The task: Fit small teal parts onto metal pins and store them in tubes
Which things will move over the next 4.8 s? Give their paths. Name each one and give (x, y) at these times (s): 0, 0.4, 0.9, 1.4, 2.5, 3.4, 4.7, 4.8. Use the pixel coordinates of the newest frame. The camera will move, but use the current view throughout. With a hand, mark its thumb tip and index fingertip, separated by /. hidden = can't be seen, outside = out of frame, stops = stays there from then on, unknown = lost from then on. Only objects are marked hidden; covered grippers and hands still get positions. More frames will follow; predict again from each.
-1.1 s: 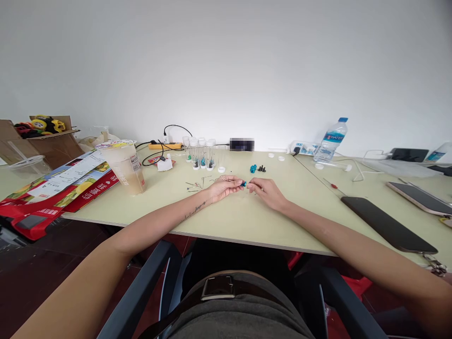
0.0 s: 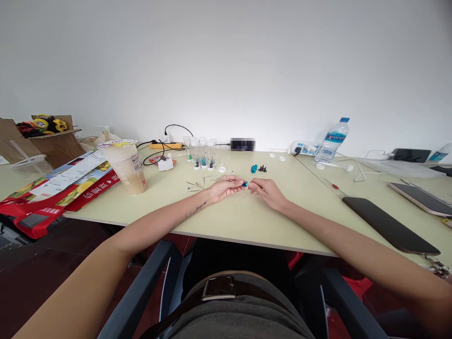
right hand: (249, 185)/(251, 191) (250, 184)/(251, 191) (249, 186)/(250, 186) (249, 184)/(249, 184) (249, 185)/(249, 180) (257, 178)/(249, 182) stops

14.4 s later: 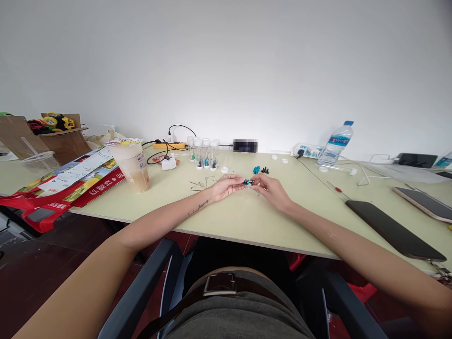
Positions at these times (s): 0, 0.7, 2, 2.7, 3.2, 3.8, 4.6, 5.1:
left hand: (244, 180)/(245, 180) (244, 180)/(245, 180) (244, 181)/(246, 181) (244, 180)/(246, 181) (244, 180)/(245, 181) (244, 182)/(245, 181) (217, 188)/(222, 181) (219, 190)/(225, 181)
right hand: (253, 185)/(251, 182) (253, 185)/(250, 182) (253, 184)/(255, 190) (253, 184)/(254, 188) (252, 186)/(252, 183) (253, 185)/(254, 190) (211, 275)/(205, 284) (204, 266)/(204, 267)

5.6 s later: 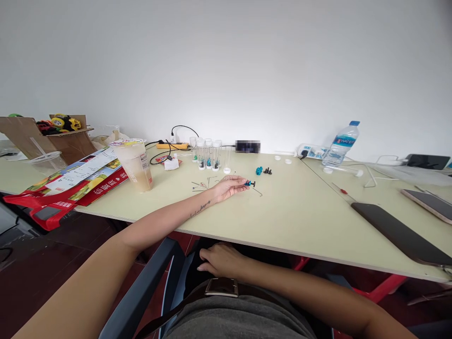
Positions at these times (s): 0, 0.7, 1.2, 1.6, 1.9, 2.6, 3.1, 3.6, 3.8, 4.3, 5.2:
left hand: (227, 188)/(233, 178) (227, 186)/(233, 178) (221, 189)/(226, 181) (245, 180)/(247, 179) stops
right hand: (201, 271)/(205, 261) (201, 265)/(203, 262) (221, 268)/(206, 269) (258, 183)/(255, 175) (253, 189)/(251, 181) (255, 188)/(255, 191) (255, 189)/(255, 190) (254, 189)/(255, 188) (255, 188)/(256, 193) (255, 187)/(255, 191) (255, 187)/(253, 184)

